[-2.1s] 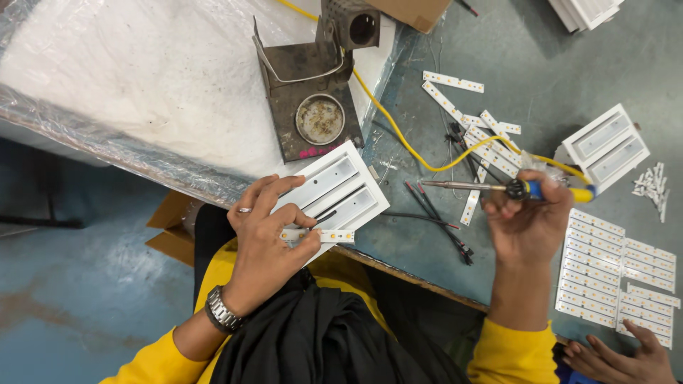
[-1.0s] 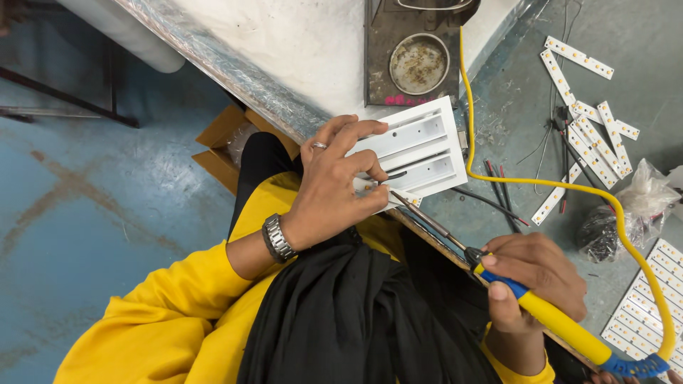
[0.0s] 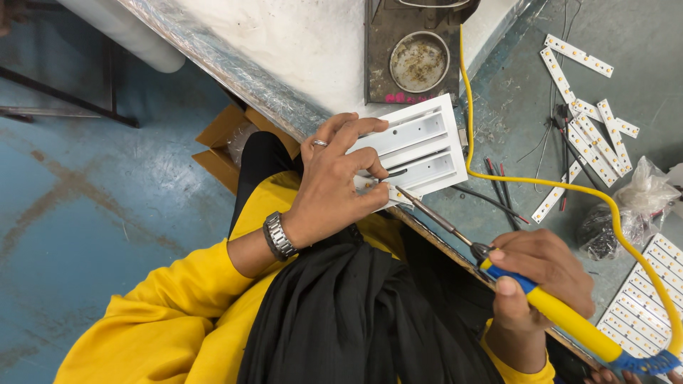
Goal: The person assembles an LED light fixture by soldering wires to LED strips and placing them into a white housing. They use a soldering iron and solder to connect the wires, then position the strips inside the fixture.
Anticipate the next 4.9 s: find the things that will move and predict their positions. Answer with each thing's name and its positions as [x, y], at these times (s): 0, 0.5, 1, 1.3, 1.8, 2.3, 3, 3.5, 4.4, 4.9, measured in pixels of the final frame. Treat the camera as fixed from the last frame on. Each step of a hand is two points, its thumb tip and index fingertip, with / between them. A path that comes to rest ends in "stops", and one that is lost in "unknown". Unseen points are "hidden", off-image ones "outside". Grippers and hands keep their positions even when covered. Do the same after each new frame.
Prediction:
yellow and blue soldering iron: [531, 292] [599, 279] [590, 267] [640, 237] [582, 38] [520, 17] [534, 11] stops
white light fixture housing: [406, 153] [406, 155] [397, 157] [397, 159] [401, 162] [386, 159] [361, 133] [388, 136] [321, 129] [357, 142]
white LED strip: [388, 193] [388, 193] [386, 195] [379, 194] [389, 203] [370, 205] [348, 157] [325, 105] [271, 90] [303, 105]
black wire with connector: [486, 198] [486, 198] [486, 198] [486, 198] [486, 198] [486, 198] [476, 201] [469, 200] [470, 196] [682, 240]
black wire with connector: [393, 174] [392, 174] [392, 178] [390, 178] [392, 182] [372, 179] [413, 159] [418, 105] [308, 96] [359, 110]
left hand: [381, 191]/[371, 183] [380, 190]/[375, 180] [345, 173]/[354, 118] [346, 179]/[352, 123] [378, 234]/[391, 150] [355, 218]/[382, 142] [323, 193]/[328, 111] [329, 140]/[409, 127] [260, 133]/[349, 112] [299, 138]/[387, 130]
right hand: [499, 273]/[503, 252] [593, 299]/[614, 259] [561, 270]/[605, 249] [617, 236]/[644, 212] [535, 47]/[558, 28] [450, 83]/[489, 34] [489, 207]/[492, 175] [455, 207]/[462, 182] [479, 209]/[484, 196] [628, 220]/[639, 223]

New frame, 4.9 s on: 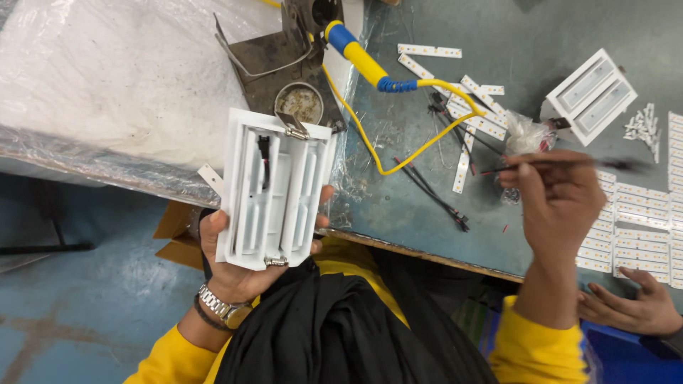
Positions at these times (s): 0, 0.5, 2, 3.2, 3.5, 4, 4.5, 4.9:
white light fixture housing: [274, 190] [323, 191] [310, 184] [323, 178] [343, 199] [360, 254] [330, 253] [324, 213]
white LED strip: [212, 179] [264, 182] [247, 184] [259, 179] [276, 191] [301, 238] [309, 226] [307, 190]
black wire with connector: [560, 164] [488, 183] [380, 236] [384, 212] [387, 225] [321, 185] [376, 203] [375, 165]
black wire with connector: [265, 163] [331, 164] [312, 158] [344, 156] [337, 187] [325, 244] [315, 242] [310, 200]
left hand: [217, 209]/[301, 168] [270, 198]/[350, 173] [262, 212]/[322, 183] [278, 200]/[342, 161] [302, 234]/[342, 194] [325, 302]/[369, 208] [288, 280]/[347, 227] [286, 236]/[335, 193]
right hand: [525, 162]/[533, 161] [463, 183]/[481, 170] [362, 203]/[380, 208] [391, 219]/[402, 228] [369, 226]/[402, 221] [476, 165]/[456, 150] [408, 192]/[398, 187] [400, 150]/[391, 150]

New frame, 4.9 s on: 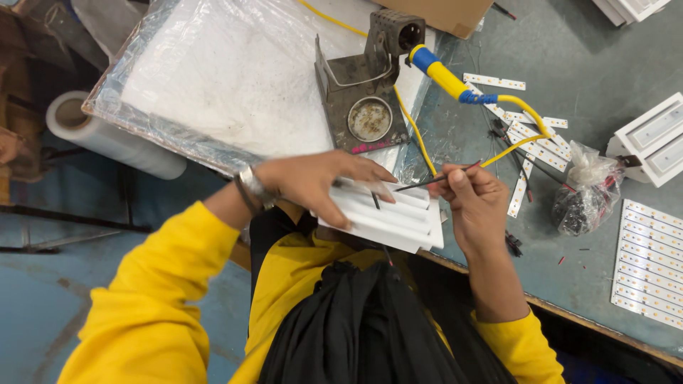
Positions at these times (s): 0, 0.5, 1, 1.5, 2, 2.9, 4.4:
white light fixture housing: [384, 215] [419, 194] [404, 199] stops
white LED strip: [374, 190] [430, 219] stops
black wire with connector: [432, 180] [408, 158] [413, 154] [404, 155] [411, 151] [394, 171] [441, 188]
black wire with connector: [376, 199] [424, 202] stops
round metal flux tin: [369, 118] [369, 118] [369, 118] [369, 118] [369, 118] [423, 144] [504, 202]
left hand: [345, 233]/[392, 201] [415, 244]/[420, 195] [406, 158]/[413, 142] [401, 163]/[407, 165] [404, 155]/[410, 149] [392, 175]/[390, 179] [434, 200]/[445, 198]
right hand: [456, 171]/[447, 171] [412, 128]/[408, 130] [412, 137]/[412, 135] [413, 153]/[419, 129] [420, 160]/[426, 141] [452, 145]/[459, 133] [508, 214]/[520, 207]

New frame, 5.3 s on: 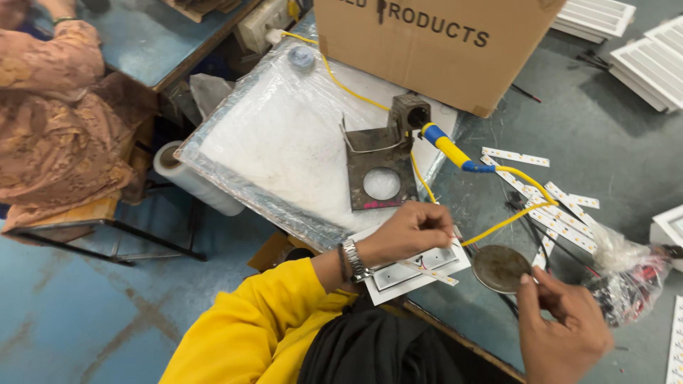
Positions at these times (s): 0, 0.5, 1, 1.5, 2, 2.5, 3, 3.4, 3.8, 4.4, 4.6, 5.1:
black wire with connector: [443, 229] [445, 239] [451, 242] [452, 243] [443, 240] [443, 242] [444, 243] stops
round metal flux tin: [502, 269] [497, 270] [497, 267] [498, 265] [493, 261] stops
left hand: [449, 241]/[444, 242] [447, 247]/[446, 240] [453, 250]/[452, 247] [457, 251]/[462, 241] [454, 248]/[451, 243] [450, 248]/[445, 246] [450, 250]/[447, 247] [450, 249]/[445, 247] [446, 249]/[442, 248] [453, 254]/[449, 250] stops
right hand: [528, 277]/[538, 274] [524, 279]/[533, 273] [524, 279]/[532, 274] [523, 278]/[531, 273] [518, 273]/[526, 267] [518, 269]/[527, 260] [516, 268]/[525, 259] [515, 269]/[524, 261] stops

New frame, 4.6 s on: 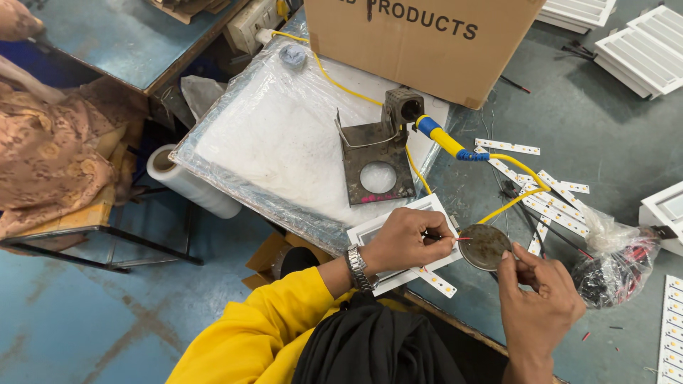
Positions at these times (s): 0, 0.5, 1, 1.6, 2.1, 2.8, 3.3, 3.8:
black wire with connector: [443, 237] [442, 237] [447, 234] [454, 230] [450, 231] [448, 226] [438, 219] [438, 219]
round metal flux tin: [485, 246] [485, 247] [486, 247] [492, 245] [493, 246] [505, 245] [516, 239] [523, 238]
left hand: [450, 244]/[447, 242] [451, 246]/[443, 242] [453, 242]/[449, 238] [456, 238]/[455, 231] [455, 240]/[451, 233] [451, 243]/[454, 220] [244, 339]/outside outside
right hand: [508, 254]/[515, 247] [509, 256]/[517, 249] [509, 256]/[518, 249] [516, 255]/[524, 250] [518, 256]/[526, 251] [528, 256]/[538, 246] [539, 254]/[543, 251] [544, 245]/[550, 245]

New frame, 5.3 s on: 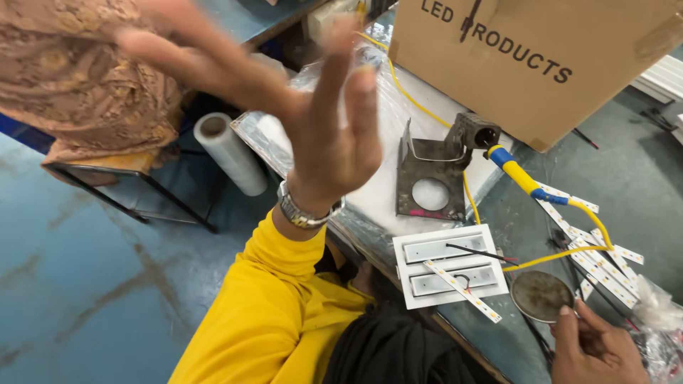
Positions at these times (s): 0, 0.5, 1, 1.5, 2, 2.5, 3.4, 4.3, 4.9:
black wire with connector: [480, 253] [480, 253] [480, 253] [484, 266] [465, 275] [464, 278] [464, 276] [464, 271] [458, 274]
round metal flux tin: [542, 295] [540, 293] [541, 302] [540, 316] [535, 304] [509, 299] [500, 292] stops
right hand: [566, 317]/[571, 313] [556, 300]/[557, 298] [564, 320]/[571, 320] [567, 334]/[581, 330] [561, 323]/[576, 317] [531, 315]/[547, 310] [517, 308]/[534, 302] [525, 311]/[544, 306] [521, 312]/[536, 307]

